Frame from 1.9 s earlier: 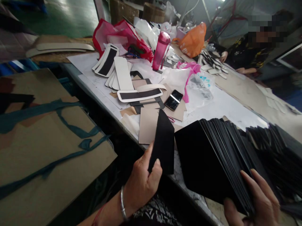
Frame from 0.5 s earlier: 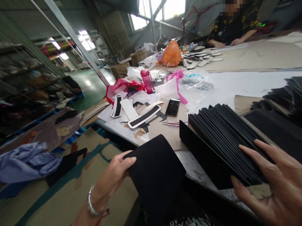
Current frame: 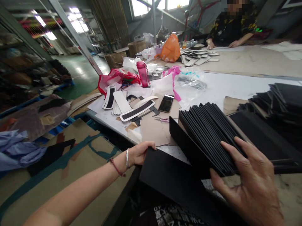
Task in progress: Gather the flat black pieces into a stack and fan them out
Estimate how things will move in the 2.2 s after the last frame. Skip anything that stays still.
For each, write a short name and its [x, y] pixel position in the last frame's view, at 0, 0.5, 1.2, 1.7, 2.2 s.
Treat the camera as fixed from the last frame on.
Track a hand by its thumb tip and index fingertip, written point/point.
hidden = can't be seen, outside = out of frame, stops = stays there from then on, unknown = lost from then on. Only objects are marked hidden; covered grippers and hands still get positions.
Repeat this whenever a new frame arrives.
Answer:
stack of flat black pieces: [207, 139] [206, 138] [209, 139] [213, 138] [221, 140]
single flat black piece: [163, 161] [178, 156] hidden hidden hidden
right hand: [214, 164]/[224, 143] [215, 165]/[226, 143] [215, 168]/[230, 144] [230, 174]/[246, 149] [230, 166]/[248, 149]

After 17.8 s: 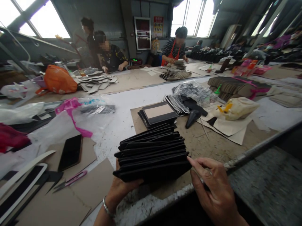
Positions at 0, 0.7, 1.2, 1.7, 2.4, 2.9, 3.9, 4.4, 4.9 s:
left hand: [139, 174]/[129, 158] [136, 178]/[132, 166] unknown
right hand: [194, 173]/[190, 158] [196, 178]/[194, 163] [191, 179]/[190, 156] [191, 176]/[191, 163] [192, 178]/[191, 164] [191, 178]/[191, 162] [192, 184]/[192, 167] [195, 180]/[199, 157] [194, 180]/[199, 155]

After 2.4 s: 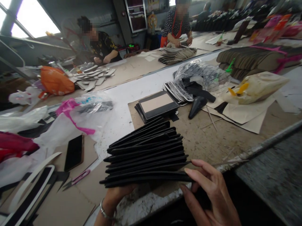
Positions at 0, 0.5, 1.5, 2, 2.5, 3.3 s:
right hand: [190, 187]/[187, 173] [188, 188]/[187, 171] [190, 193]/[188, 175] [194, 189]/[199, 161] [193, 188]/[199, 159] [190, 184]/[194, 172]

